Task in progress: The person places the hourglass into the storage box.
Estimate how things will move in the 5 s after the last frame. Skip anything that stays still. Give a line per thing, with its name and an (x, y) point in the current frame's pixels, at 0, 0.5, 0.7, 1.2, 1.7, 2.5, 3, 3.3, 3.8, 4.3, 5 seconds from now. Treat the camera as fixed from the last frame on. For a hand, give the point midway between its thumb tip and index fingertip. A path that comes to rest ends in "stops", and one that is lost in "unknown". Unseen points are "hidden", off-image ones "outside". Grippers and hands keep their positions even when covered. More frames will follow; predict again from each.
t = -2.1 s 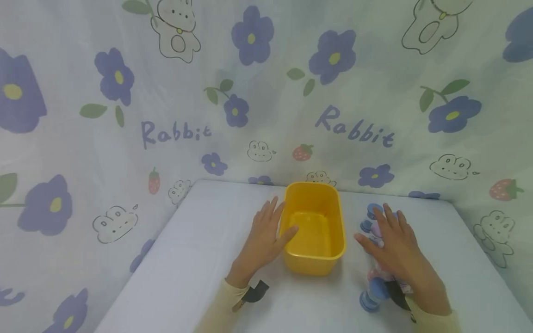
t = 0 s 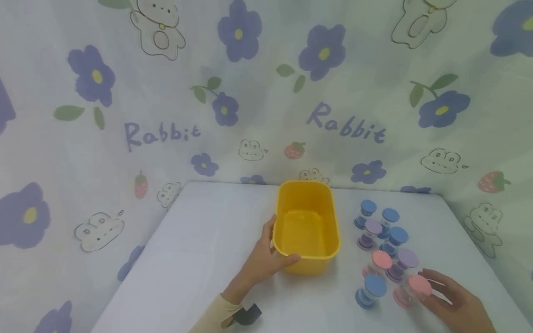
pink hourglass: (412, 290) (412, 292) (412, 292) (417, 295) (416, 269) (376, 227) (355, 208) (342, 201) (323, 193) (309, 190) (298, 189)
right hand: (413, 283) (409, 289) (410, 290) (420, 290) (420, 264) (380, 215) (356, 196) (341, 188) (317, 181) (302, 179) (289, 180)

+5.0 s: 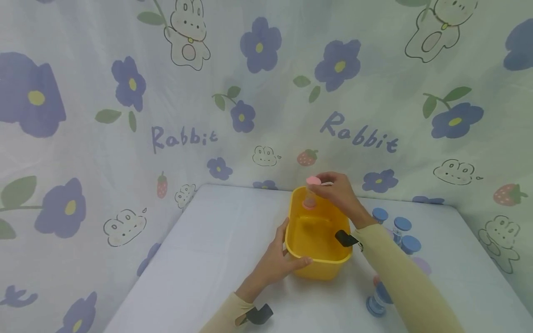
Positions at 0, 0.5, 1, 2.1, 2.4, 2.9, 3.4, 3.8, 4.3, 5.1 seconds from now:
pink hourglass: (311, 192) (306, 199) (304, 207) (303, 214) stops
right hand: (303, 184) (301, 189) (298, 199) (293, 203) (293, 204) (300, 196) (331, 197) (375, 207) (409, 234) (418, 260)

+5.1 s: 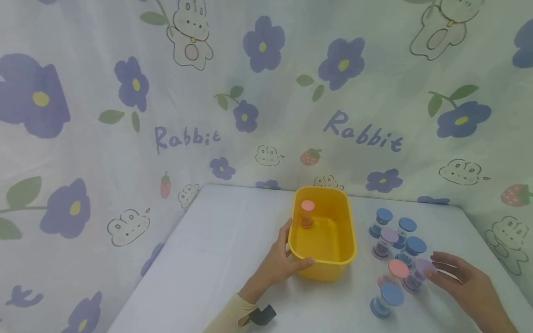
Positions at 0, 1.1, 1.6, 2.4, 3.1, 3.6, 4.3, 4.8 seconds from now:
purple hourglass: (418, 276) (419, 275) (422, 273) (448, 264) (431, 243) (400, 227) (344, 221) (317, 206)
right hand: (423, 261) (418, 268) (426, 267) (445, 251) (427, 224) (399, 206) (342, 198) (316, 194)

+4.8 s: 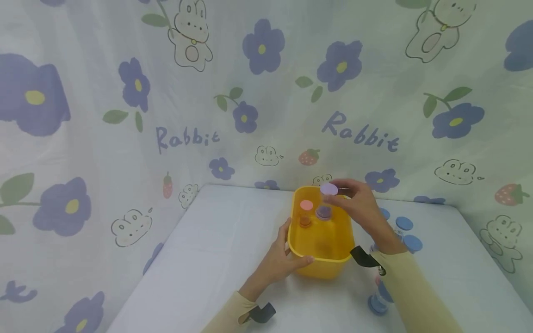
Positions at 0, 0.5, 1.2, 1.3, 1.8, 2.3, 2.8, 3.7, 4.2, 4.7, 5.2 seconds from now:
purple hourglass: (326, 202) (316, 200) (306, 209) (305, 210) (305, 219) (302, 224) stops
right hand: (317, 191) (306, 191) (296, 204) (295, 205) (296, 215) (294, 221) (294, 223) (295, 225) (312, 199) (355, 193) (398, 209)

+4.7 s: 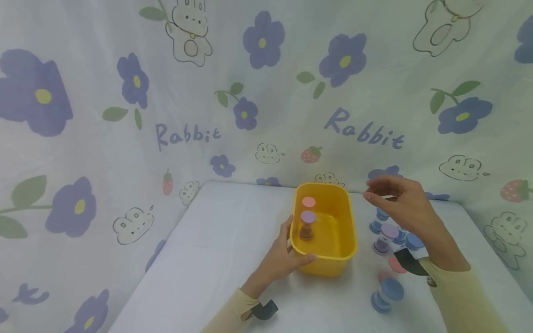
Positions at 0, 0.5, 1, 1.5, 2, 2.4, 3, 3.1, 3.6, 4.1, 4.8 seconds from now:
blue hourglass: (411, 244) (411, 244) (411, 244) (411, 244) (409, 248) (409, 248) (411, 248) (413, 246) (419, 238) (406, 226) (377, 221)
right hand: (359, 191) (403, 207) (419, 220) (420, 232) (414, 241) (411, 243) (414, 241) (416, 239) (422, 229) (409, 217) (381, 207)

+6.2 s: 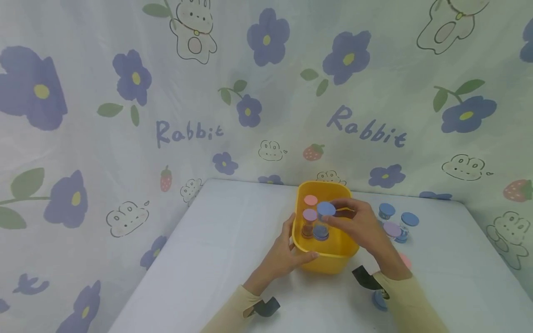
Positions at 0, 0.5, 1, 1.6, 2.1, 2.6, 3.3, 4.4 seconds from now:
blue hourglass: (323, 221) (313, 230) (310, 236) (310, 239) stops
right hand: (318, 213) (306, 223) (303, 231) (299, 237) (299, 241) (299, 242) (328, 223) (392, 238)

